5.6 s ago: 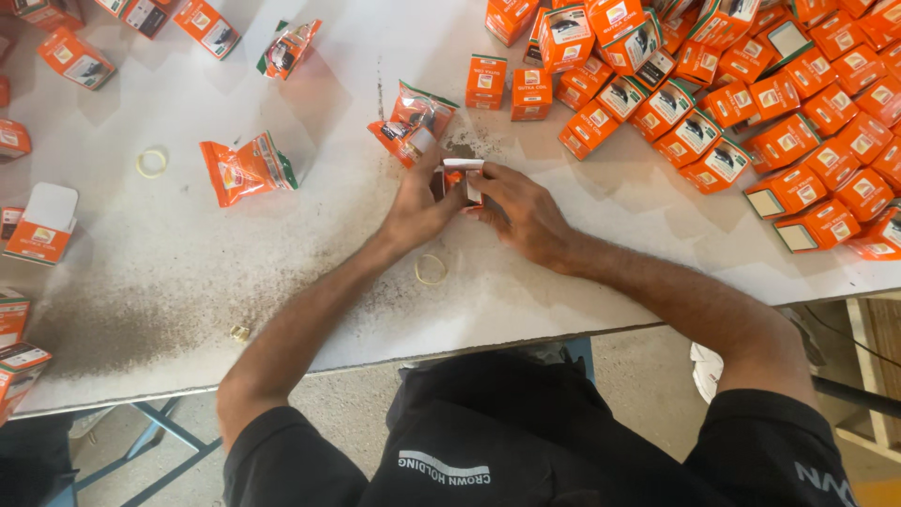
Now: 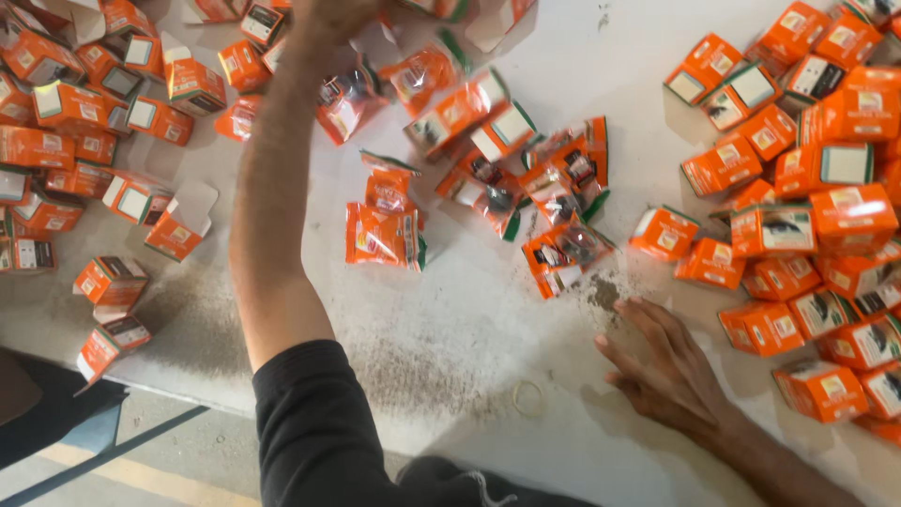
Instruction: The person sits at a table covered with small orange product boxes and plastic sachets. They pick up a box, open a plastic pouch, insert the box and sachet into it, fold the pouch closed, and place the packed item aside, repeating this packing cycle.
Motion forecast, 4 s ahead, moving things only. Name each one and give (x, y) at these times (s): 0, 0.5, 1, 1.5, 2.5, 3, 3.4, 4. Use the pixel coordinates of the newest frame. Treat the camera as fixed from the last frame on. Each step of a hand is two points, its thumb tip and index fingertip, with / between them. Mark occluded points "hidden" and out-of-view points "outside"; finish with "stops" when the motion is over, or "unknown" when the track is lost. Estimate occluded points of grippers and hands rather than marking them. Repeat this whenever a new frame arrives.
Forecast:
orange product box: (453, 115) (453, 115) (453, 115) (453, 115) (625, 309) (630, 315) (612, 292) (605, 299)
orange plastic sachet: (566, 256) (566, 256) (566, 256) (566, 256) (605, 309) (623, 334) (620, 320) (619, 323)
orange plastic sachet: (348, 101) (348, 101) (402, 105) (411, 132) stops
orange plastic sachet: (239, 118) (239, 118) (369, 92) (340, 106) stops
left hand: outside (216, 11)/outside (345, 51)/(352, 11) (457, 198)/(437, 158) (603, 239)/(643, 207) (603, 349)/(634, 346) (620, 346)/(627, 324) (599, 319)/(617, 309)
right hand: (609, 374)/(600, 339) (599, 360)/(595, 320) (597, 348)/(595, 306) (550, 316)/(552, 276) (619, 349)/(637, 301) (611, 344)/(633, 310) (608, 348)/(635, 306) (601, 349)/(631, 306)

